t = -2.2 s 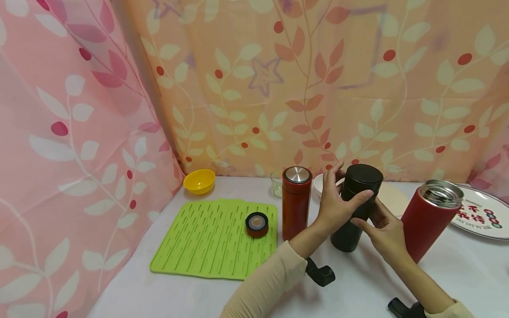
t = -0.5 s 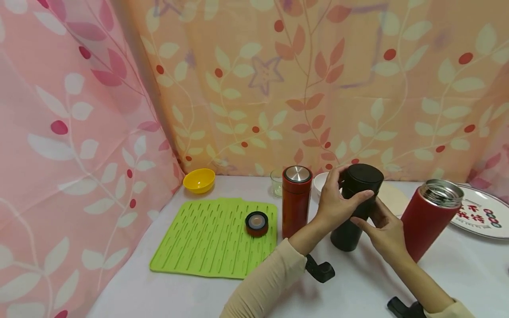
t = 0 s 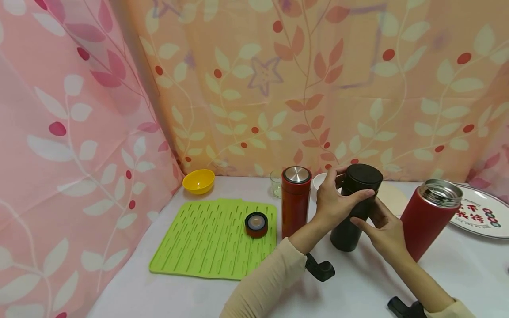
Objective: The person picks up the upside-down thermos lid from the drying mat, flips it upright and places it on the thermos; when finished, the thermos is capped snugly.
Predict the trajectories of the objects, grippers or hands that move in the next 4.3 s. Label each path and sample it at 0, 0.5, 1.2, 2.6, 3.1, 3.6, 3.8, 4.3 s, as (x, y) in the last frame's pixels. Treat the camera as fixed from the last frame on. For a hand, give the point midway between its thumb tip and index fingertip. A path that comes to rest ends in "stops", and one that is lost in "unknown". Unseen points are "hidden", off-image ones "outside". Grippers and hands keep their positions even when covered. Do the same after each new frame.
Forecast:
left hand: (363, 178) (364, 177) (365, 179) (360, 176) (362, 177) (360, 176) (359, 176) (350, 189)

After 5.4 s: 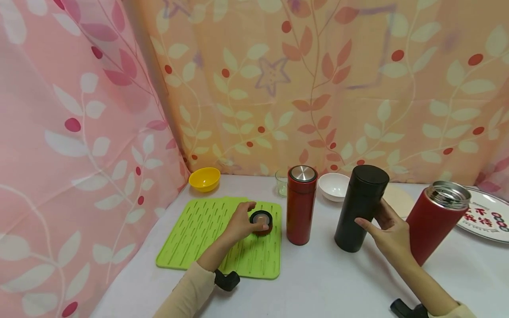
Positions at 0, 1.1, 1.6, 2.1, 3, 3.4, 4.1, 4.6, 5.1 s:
red thermos lid with steel top: (261, 222) (264, 208) (273, 205) (300, 212) (323, 216) (323, 217) (329, 216) (325, 219) (322, 216)
left hand: (261, 215) (262, 207) (271, 205) (298, 214) (314, 210) (312, 211) (316, 213) stops
right hand: (367, 207) (369, 206) (386, 199) (374, 206) (335, 212) (335, 214) (338, 211) (333, 221) (353, 212)

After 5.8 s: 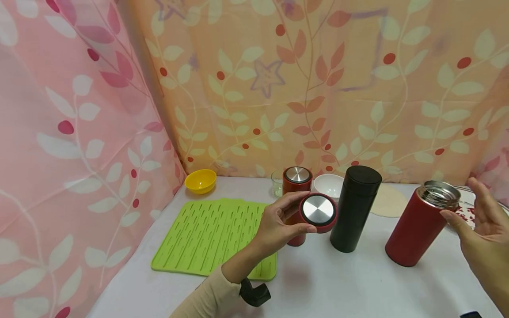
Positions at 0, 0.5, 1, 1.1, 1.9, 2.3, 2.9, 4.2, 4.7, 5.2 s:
red thermos lid with steel top: (318, 212) (354, 201) (405, 184) (416, 183) (444, 186) (446, 186) (443, 188) stops
left hand: (313, 210) (347, 199) (400, 183) (411, 182) (448, 181) (447, 181) (445, 188) (443, 189) (438, 185) (445, 188)
right hand: (457, 197) (436, 215) (433, 215) stops

